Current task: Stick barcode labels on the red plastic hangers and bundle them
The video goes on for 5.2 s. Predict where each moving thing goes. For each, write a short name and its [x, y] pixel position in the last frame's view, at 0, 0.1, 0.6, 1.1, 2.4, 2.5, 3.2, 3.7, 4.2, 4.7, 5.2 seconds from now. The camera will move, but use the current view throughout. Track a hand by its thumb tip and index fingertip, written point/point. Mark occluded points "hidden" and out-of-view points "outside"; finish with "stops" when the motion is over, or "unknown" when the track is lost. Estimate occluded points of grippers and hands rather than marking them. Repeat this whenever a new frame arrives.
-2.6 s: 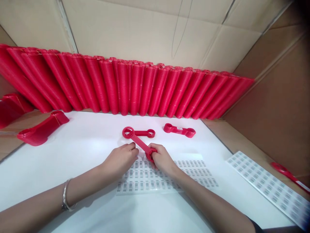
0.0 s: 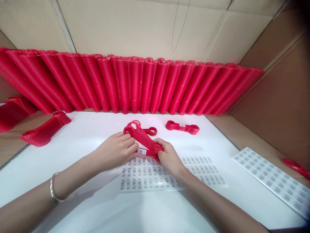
bunch of red plastic hangers: [143, 142] [143, 143] [140, 151] [141, 151] [142, 151] [142, 152] [142, 144] [141, 149] [140, 153] [139, 156] [140, 156]
barcode label: [142, 151] [141, 153] [135, 165] [136, 164] [135, 162] [135, 162] [140, 153] hidden hidden hidden hidden
left hand: [140, 155]/[132, 152] [140, 154]/[135, 149] [128, 150]/[130, 155] [134, 151]/[135, 158] [140, 146]/[137, 150] [142, 148]/[136, 149] [131, 135]/[129, 132] [129, 148]/[129, 154] [129, 151]/[130, 157] [141, 147]/[136, 151] [142, 146]/[137, 151]
right hand: [159, 155]/[148, 147] [158, 156]/[147, 147] [155, 163]/[149, 160] [154, 161]/[149, 159] [155, 163]/[149, 160] [155, 164]/[148, 161] [158, 157]/[146, 151] [156, 160]/[147, 155] [155, 163]/[146, 159] stops

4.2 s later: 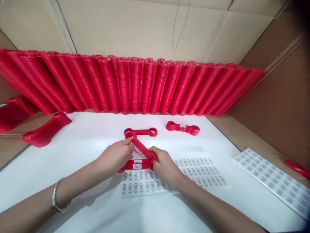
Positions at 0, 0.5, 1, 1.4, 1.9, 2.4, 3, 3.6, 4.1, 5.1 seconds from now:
bunch of red plastic hangers: [140, 155] [140, 157] [140, 157] [142, 156] [141, 153] [141, 150] [137, 166] [136, 166] [136, 167] [139, 162]
left hand: [129, 152]/[130, 158] [142, 148]/[136, 153] [143, 147]/[137, 152] [143, 150]/[134, 143] [132, 135]/[131, 130] [132, 134]/[132, 133] [122, 157]/[127, 160] [136, 148]/[132, 152] [139, 148]/[135, 153] [135, 137]/[132, 129]
right hand: [155, 164]/[147, 160] [155, 163]/[147, 161] [156, 163]/[146, 160] [156, 165]/[146, 161] [158, 162]/[147, 158] [159, 159]/[148, 152] [153, 170]/[144, 165] [153, 167]/[143, 162] [154, 168]/[143, 162] [158, 166]/[144, 160]

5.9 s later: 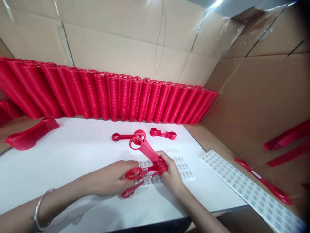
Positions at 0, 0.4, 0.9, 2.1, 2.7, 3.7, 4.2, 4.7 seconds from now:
bunch of red plastic hangers: [146, 164] [145, 174] [141, 173] [150, 176] [149, 170] [148, 179] [158, 173] hidden
sheet of barcode labels: [149, 172] [149, 172] [149, 172] [100, 170] [106, 172] [107, 172] [114, 169] [121, 163]
left hand: [135, 178]/[134, 180] [153, 186]/[157, 180] unknown
right hand: [161, 168]/[151, 159] [158, 168]/[151, 163] [155, 176]/[148, 175] [160, 174]/[152, 171] [157, 171]/[145, 159] [150, 168]/[142, 161] [156, 165]/[149, 156] unknown

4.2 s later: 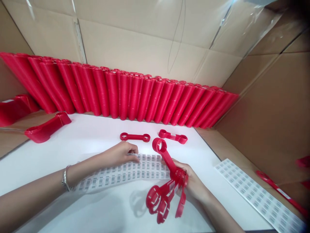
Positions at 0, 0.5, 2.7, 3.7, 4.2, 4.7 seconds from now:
bunch of red plastic hangers: [170, 181] hidden hidden [183, 167] [177, 166] [140, 166]
sheet of barcode labels: [124, 171] [129, 165] [136, 159] [132, 159] [127, 161] [90, 159]
left hand: [141, 161]/[134, 160] [132, 160]/[123, 159] [108, 151]/[106, 150] [108, 148]/[101, 149] [101, 150]/[101, 150] [138, 152]/[140, 151]

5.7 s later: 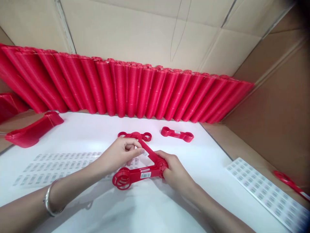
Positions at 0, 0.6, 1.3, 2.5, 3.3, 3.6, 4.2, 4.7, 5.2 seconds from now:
bunch of red plastic hangers: [144, 165] [144, 168] [143, 174] [142, 167] [140, 173] [139, 178] [142, 170] stops
left hand: [145, 150]/[142, 155] [148, 151]/[145, 157] [141, 144]/[138, 133] [134, 154]/[130, 159] [146, 153]/[142, 159] [146, 158]/[138, 155] [131, 139]/[138, 136] [129, 149]/[130, 151] [133, 153]/[130, 158]
right hand: [165, 172]/[149, 163] [163, 174]/[150, 169] [162, 177]/[144, 167] [162, 173]/[147, 164] [161, 176]/[145, 169] [160, 179]/[147, 174] [162, 176]/[145, 163] [160, 174]/[145, 161] [159, 174]/[145, 162]

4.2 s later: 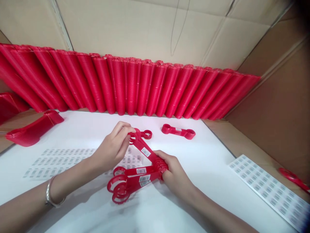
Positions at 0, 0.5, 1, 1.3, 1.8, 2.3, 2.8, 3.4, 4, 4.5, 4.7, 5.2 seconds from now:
bunch of red plastic hangers: [141, 168] [141, 168] [141, 168] [138, 173] [137, 175] [137, 178] [138, 174] [138, 171] [138, 172] [136, 176] [136, 177] [136, 179]
left hand: [130, 137]/[137, 134] [129, 148]/[130, 149] [132, 151]/[129, 157] [144, 152]/[142, 159] [145, 152]/[143, 157] [145, 156]/[138, 153] [135, 140]/[136, 135] [129, 145]/[130, 149] [126, 147]/[126, 151] [141, 154]/[135, 160] stops
right hand: [162, 174]/[145, 162] [160, 172]/[145, 160] [159, 172]/[144, 160] [158, 174]/[142, 164] [160, 176]/[142, 166] [161, 179]/[141, 169] [160, 177]/[141, 163] [158, 174]/[142, 161] [157, 175]/[141, 163] [157, 178]/[140, 166] [157, 178]/[140, 167] [158, 179]/[140, 170]

